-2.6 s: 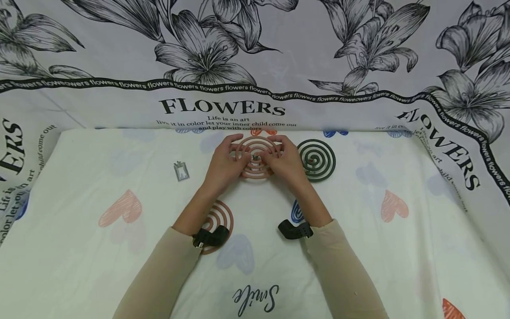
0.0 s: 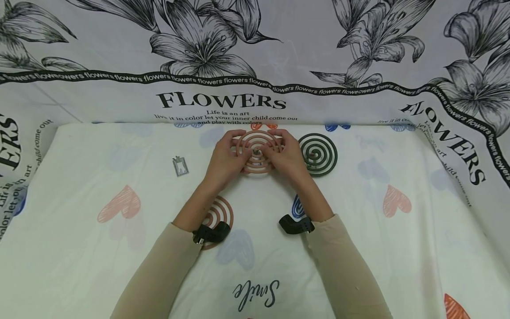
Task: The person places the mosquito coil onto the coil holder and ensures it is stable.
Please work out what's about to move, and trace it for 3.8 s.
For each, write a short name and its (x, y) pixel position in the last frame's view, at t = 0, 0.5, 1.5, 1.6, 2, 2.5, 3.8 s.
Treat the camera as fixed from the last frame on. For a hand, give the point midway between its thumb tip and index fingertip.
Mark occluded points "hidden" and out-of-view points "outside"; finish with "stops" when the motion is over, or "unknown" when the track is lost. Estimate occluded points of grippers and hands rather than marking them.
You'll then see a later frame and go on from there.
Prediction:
left hand: (243, 141) (243, 141) (243, 141) (243, 141) (240, 141) (238, 141) (228, 151)

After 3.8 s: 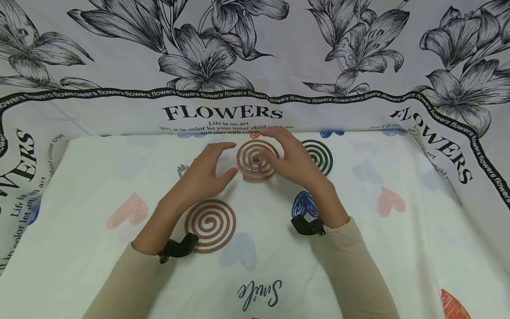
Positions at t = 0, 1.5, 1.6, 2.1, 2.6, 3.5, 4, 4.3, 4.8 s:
left hand: (229, 157) (189, 224) (188, 224) (192, 229) (191, 231) stops
right hand: (255, 142) (210, 217) (210, 219) (213, 222) stops

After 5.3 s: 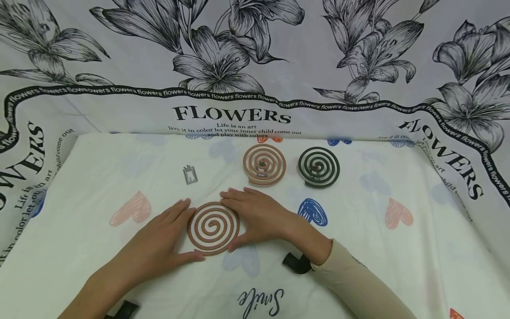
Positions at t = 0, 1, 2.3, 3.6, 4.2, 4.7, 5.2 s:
brown spiral mosquito coil: (214, 228) (213, 221) (203, 200) (191, 163) (181, 158) (181, 160) (182, 162)
left hand: (194, 234) (193, 228) (185, 205) (170, 155) (163, 149) stops
right hand: (218, 227) (216, 220) (209, 199) (197, 161) (178, 144) stops

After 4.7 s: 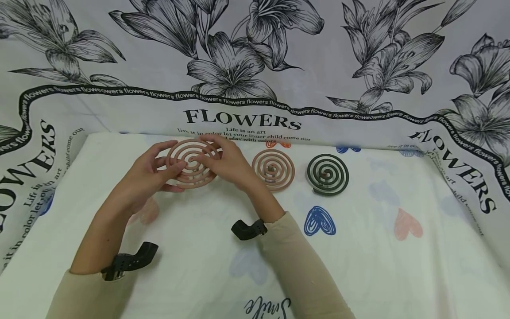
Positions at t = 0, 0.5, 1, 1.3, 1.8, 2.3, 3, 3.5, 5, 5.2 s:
right hand: (190, 147) (189, 150) (192, 153) (192, 152) (194, 154) stops

